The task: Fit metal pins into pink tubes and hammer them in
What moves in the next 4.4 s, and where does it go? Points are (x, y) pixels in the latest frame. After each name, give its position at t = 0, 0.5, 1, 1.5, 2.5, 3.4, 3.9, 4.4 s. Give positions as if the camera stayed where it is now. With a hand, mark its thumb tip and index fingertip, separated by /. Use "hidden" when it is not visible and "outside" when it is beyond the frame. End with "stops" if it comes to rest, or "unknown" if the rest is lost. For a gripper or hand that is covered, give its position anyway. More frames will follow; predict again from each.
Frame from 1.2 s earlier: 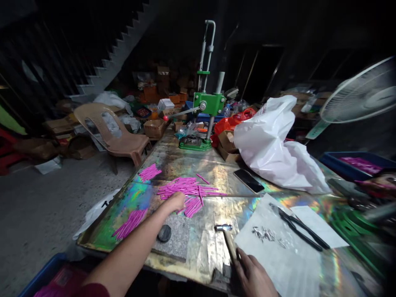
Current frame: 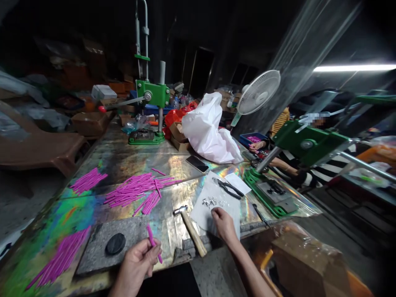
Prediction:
wooden-handled hammer: (191, 229) (191, 229) (191, 229) (191, 229) (191, 229) (189, 227) (188, 227) (172, 223)
pink tube: (153, 243) (162, 248) (158, 244) (147, 247) (148, 249) (85, 250) (91, 247) (109, 244)
small metal pin: hidden hidden (188, 230) (165, 260) (163, 260) hidden hidden hidden
left hand: (162, 246)/(162, 250) (169, 249)/(168, 253) (165, 244)/(166, 248) (154, 245)/(156, 246) (156, 246)/(158, 250) (97, 246)/(97, 249) (100, 248)/(103, 250) (106, 247)/(113, 253)
right hand: (210, 211)/(208, 215) (209, 205)/(209, 208) (191, 231)/(190, 236) (169, 260)/(172, 259) (166, 257)/(170, 245) (191, 237)/(194, 231) (192, 235)/(194, 232) (174, 239)/(176, 232)

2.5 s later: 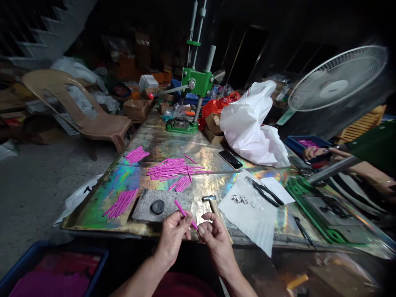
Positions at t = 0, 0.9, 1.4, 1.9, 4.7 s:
wooden-handled hammer: (214, 210) (215, 213) (215, 213) (207, 203) (216, 212)
pink tube: (186, 215) (141, 201) (143, 201) (155, 202) hidden
left hand: (193, 215)/(193, 220) (148, 201)/(148, 202) (149, 203)/(151, 205) (153, 203)/(157, 210) unknown
right hand: (201, 226)/(203, 219) (217, 222)/(219, 218) (218, 221)/(219, 219) (207, 215)/(208, 212) (221, 221)/(219, 216)

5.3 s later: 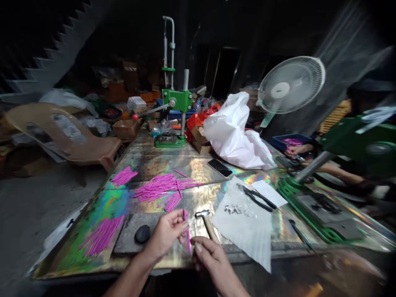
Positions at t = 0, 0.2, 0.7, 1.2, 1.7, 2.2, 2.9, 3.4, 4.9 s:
pink tube: (187, 231) (188, 240) (201, 261) (198, 256) (194, 255) (194, 254) (192, 250) (180, 240) (169, 242)
small metal pin: hidden hidden hidden hidden hidden hidden hidden (208, 246) (182, 257)
left hand: (192, 222)/(190, 218) (195, 241)/(189, 240) (193, 268)/(193, 279) (194, 267)/(190, 275) (192, 268)/(192, 272) (194, 265)/(193, 272) (196, 262)/(195, 267) (188, 243)/(187, 248) (175, 241)/(175, 245)
right hand: (197, 243)/(191, 245) (191, 252)/(193, 261) (218, 230)/(214, 232) (236, 226)/(232, 228) (242, 216)/(243, 219) (241, 216)/(243, 218) (244, 218)/(243, 222) (209, 247)/(210, 248) (183, 253)/(188, 244)

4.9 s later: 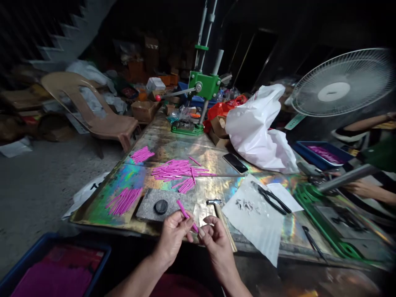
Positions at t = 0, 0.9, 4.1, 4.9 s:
pink tube: (187, 217) (146, 199) hidden hidden
left hand: (195, 217)/(194, 221) (154, 200)/(152, 202) (126, 199)/(130, 200) (178, 182)/(179, 183)
right hand: (201, 228)/(204, 223) (211, 230)/(213, 229) unknown

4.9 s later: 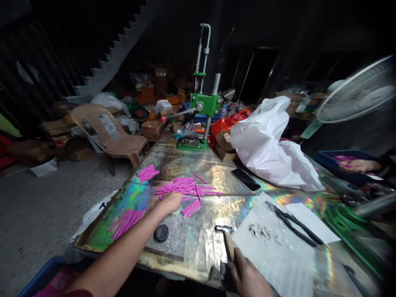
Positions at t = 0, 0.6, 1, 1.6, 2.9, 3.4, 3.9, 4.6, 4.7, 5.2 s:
pink tube: hidden (216, 265) (207, 267) hidden (187, 249) (187, 248) (187, 247) (147, 223) (146, 222) (150, 223)
left hand: (181, 203)/(183, 204) (207, 273)/(211, 284) (205, 278)/(202, 290) unknown
right hand: (235, 261)/(232, 251) (220, 257)/(217, 262) (261, 246)/(253, 246) (265, 234)/(264, 238) (204, 268)/(209, 287) (202, 268)/(205, 287) (200, 262)/(204, 277) (235, 260)/(237, 258) (234, 262)/(236, 258) (231, 264)/(235, 258)

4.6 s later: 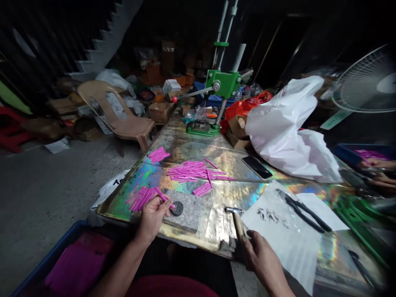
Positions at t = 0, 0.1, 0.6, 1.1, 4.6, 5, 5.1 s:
wooden-handled hammer: (240, 229) (239, 228) (239, 226) (239, 219) hidden (246, 223) (247, 223)
pink tube: (164, 198) (163, 197) (165, 199) (173, 200) hidden hidden hidden
left hand: (173, 200)/(171, 202) (171, 201)/(170, 202) (171, 203)/(172, 205) (174, 205)/(177, 210) (203, 188)/(202, 185) (198, 183)/(197, 184) (194, 186)/(194, 188)

